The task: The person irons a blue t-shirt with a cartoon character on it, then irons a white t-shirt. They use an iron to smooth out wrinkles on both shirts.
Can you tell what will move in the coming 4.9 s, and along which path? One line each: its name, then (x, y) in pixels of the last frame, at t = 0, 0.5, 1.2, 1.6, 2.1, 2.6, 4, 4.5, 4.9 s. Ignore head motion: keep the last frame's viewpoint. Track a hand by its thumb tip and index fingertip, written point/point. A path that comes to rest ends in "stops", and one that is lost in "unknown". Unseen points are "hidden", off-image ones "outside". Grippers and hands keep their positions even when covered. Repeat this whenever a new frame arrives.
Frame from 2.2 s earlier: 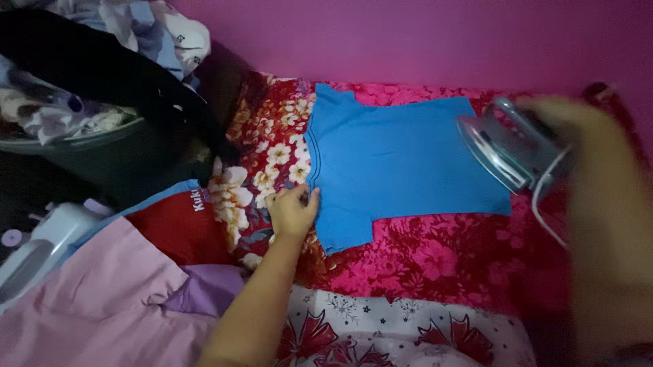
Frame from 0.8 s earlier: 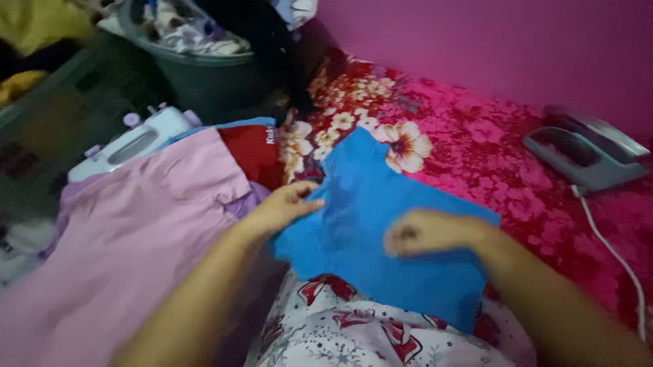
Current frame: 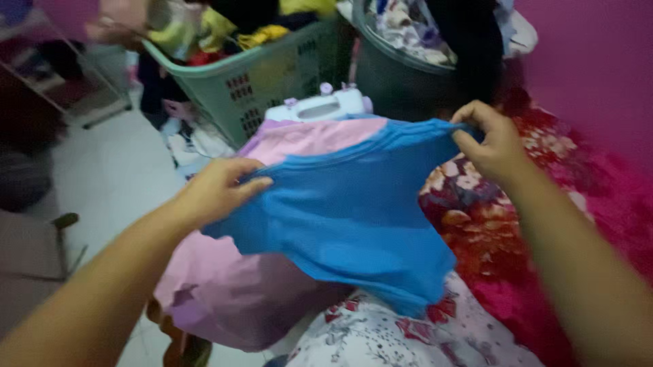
bright blue t-shirt: (347, 209) (281, 265) (265, 241) (257, 243) (263, 224) stops
black garment: (471, 41) (471, 41) (471, 41) (471, 41) (471, 41) (436, 54) (348, 25) stops
pale blue garment: hidden (392, 30) (392, 30) (392, 30) (392, 30) (392, 30) (392, 30) (392, 30) (411, 45)
left hand: (269, 185)/(267, 182) (160, 264)/(171, 264) (275, 277)/(264, 233) (314, 243)/(307, 204) (393, 161)/(385, 131) (405, 93)/(396, 73) (368, 54)/(359, 48) (393, 54)/(378, 45) (385, 59)/(370, 44)
right hand: (459, 137)/(457, 130) (382, 153)/(376, 149) (292, 241)/(280, 212) (351, 206)/(351, 174) (425, 166)/(434, 128) (440, 91)/(455, 42) (356, 88)/(359, 78) (371, 96)/(367, 84) (409, 60)/(421, 36)

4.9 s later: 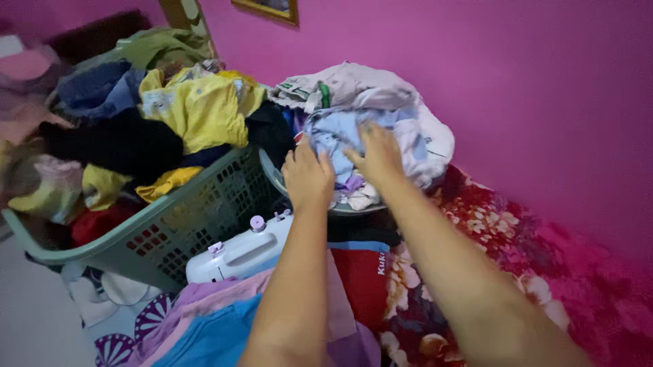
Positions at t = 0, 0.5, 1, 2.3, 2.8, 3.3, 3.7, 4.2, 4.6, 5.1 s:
pale blue garment: (352, 138) (365, 138) (366, 138) (554, 278) stops
white garment with small dark motifs: (437, 141) (437, 141) (437, 141) (437, 141) (405, 133) (399, 85) (399, 92) (404, 128) (431, 99) (398, 127)
gray garment with green stripes: (342, 87) (342, 87) (342, 87) (332, 90) (345, 93) (324, 60) (333, 68) (339, 84) (372, 80) (349, 102)
red and white striped garment: hidden hidden hidden (309, 141) (309, 141) (309, 141) (309, 141) (309, 141) (400, 115) (392, 116)
tan garment: hidden hidden hidden (344, 171) (344, 171) (344, 171) (344, 171) (344, 171) (344, 171) (324, 155)
left hand: (325, 153)/(304, 136) (334, 161)/(318, 146) (337, 160)/(326, 148) (315, 163)/(296, 133) (334, 166)/(325, 151) (335, 171)/(336, 159) (332, 172)/(328, 153) (335, 174)/(332, 162) (337, 166)/(321, 156) (334, 180)/(333, 174)
right hand: (352, 151)/(361, 124) (389, 156)/(395, 138) (358, 161)/(370, 144) (361, 111)/(383, 89) (364, 160)/(366, 126) (408, 76)/(418, 71) (395, 92)/(415, 74) (335, 159)/(336, 135) (409, 124)/(413, 112) (324, 159)/(336, 144)

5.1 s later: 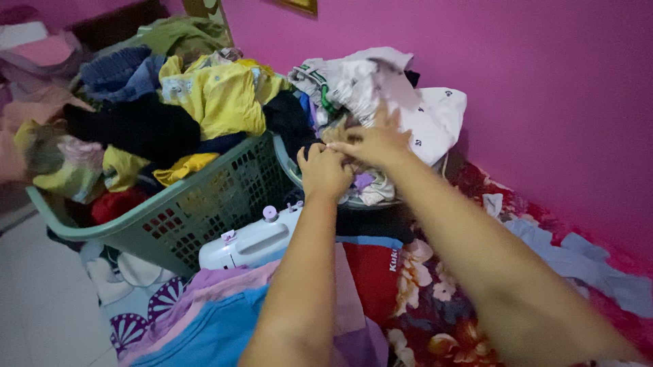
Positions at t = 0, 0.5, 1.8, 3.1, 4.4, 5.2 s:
plain white garment: hidden hidden (357, 144) (361, 165) (463, 227) (566, 270)
white garment with small dark motifs: (418, 112) (450, 108) stops
tan garment: (342, 133) (384, 125) (437, 108) (380, 106) stops
pale yellow and white cloth: (377, 190) (377, 190) (410, 154) hidden (420, 147) (420, 147)
purple garment: (363, 180) (363, 180) (384, 103) (372, 103) hidden hidden
left hand: (347, 166)/(347, 160) (344, 153)/(334, 135) (362, 173)/(354, 157) (345, 153)/(337, 135) (367, 183)/(373, 143) (365, 181)/(379, 147)
right hand: (339, 145)/(351, 130) (396, 127)/(398, 113) (423, 129)/(424, 116) (366, 150)/(364, 144) (559, 223)/(556, 264) outside

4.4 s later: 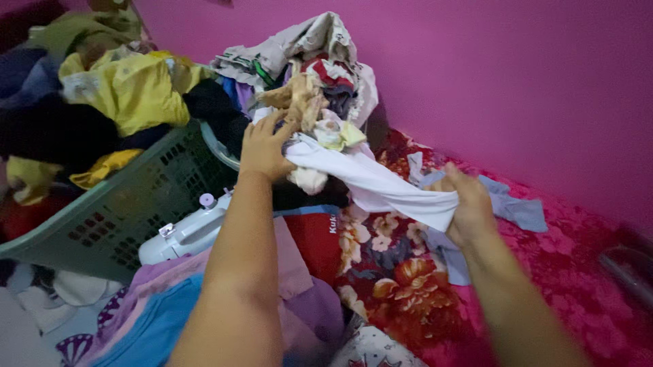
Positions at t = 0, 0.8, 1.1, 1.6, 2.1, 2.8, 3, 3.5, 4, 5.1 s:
pale blue garment: (505, 209) (505, 209) (505, 209) (505, 209) (505, 209) (521, 216) (486, 178) (468, 183) (344, 46) (384, 140)
plain white garment: (377, 183) (472, 208) (464, 229) (528, 301) (512, 281) (547, 302) (552, 296) (557, 292) (533, 284) (527, 289)
left hand: (297, 163)/(296, 124) (295, 161)/(302, 127) (313, 155)/(298, 125) (339, 143)/(306, 124) (460, 245)/(444, 222) (501, 237)/(486, 212) (463, 170)/(452, 161) (449, 185)/(438, 155) (309, 86)/(276, 43) (493, 269)/(471, 227)
right hand: (452, 166)/(455, 200) outside/(652, 250) (623, 219)/(628, 251) outside (532, 322)/(547, 307) (642, 360)/(632, 353) (637, 353)/(629, 348) (537, 305)/(569, 284) (486, 265)/(501, 254) (518, 343)/(513, 309)

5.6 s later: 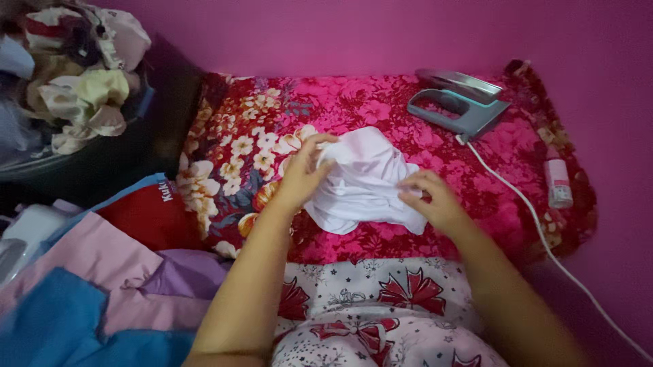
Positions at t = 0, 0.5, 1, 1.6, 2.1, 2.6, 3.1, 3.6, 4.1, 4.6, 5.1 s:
gray and teal iron: (459, 104) (459, 104) (459, 104) (459, 104) (459, 104) (459, 104) (459, 104) (459, 104) (459, 104) (462, 80) (417, 118)
plain white garment: (365, 181) (371, 191) (379, 191) (368, 190) (374, 193) (323, 186) (215, 144) (319, 191) stops
left hand: (335, 167)/(336, 145) (348, 214)/(360, 202) (351, 218)/(354, 206) (312, 165)/(304, 161) (321, 175)/(309, 175) (233, 144)/(237, 141) (189, 108)/(190, 104) (321, 121)/(316, 125) (326, 125)/(321, 124) stops
right hand: (400, 201)/(401, 178) (415, 212)/(414, 197) (428, 194)/(421, 177) (446, 167)/(453, 159) (454, 163)/(472, 155) (380, 178)/(376, 169) (359, 144)/(332, 139) (428, 134)/(427, 130) (430, 116)/(428, 100) (441, 100)/(442, 82) (412, 80)/(424, 114)

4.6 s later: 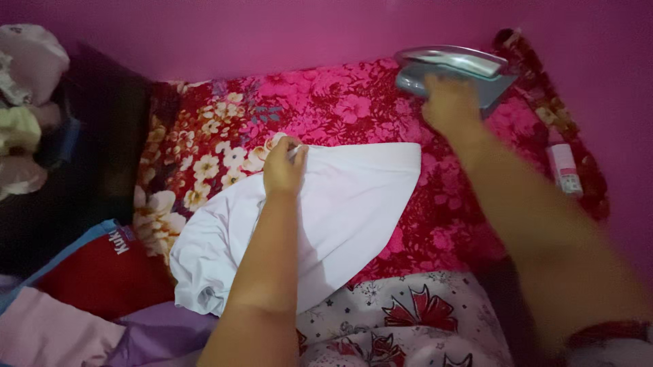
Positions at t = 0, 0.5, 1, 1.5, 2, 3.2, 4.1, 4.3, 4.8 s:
gray and teal iron: (455, 82) (412, 144) (394, 153) (381, 153) (424, 153) (484, 112) stops
plain white garment: (306, 222) (307, 223) (308, 230) (309, 229) (306, 226) (312, 232) (293, 172) (256, 121) (299, 178)
left hand: (305, 147)/(297, 146) (303, 147)/(297, 147) (300, 146)/(292, 148) (295, 142)/(289, 145) (292, 141)/(286, 144) (326, 168)/(325, 163) (244, 63)/(240, 57) unknown
right hand: (432, 104)/(431, 84) (399, 93)/(417, 129) (389, 105)/(401, 123) (373, 108)/(389, 127) (429, 106)/(436, 126) (426, 145)/(422, 125) (393, 82)/(379, 70) (366, 1)/outside (434, 158)/(426, 157)

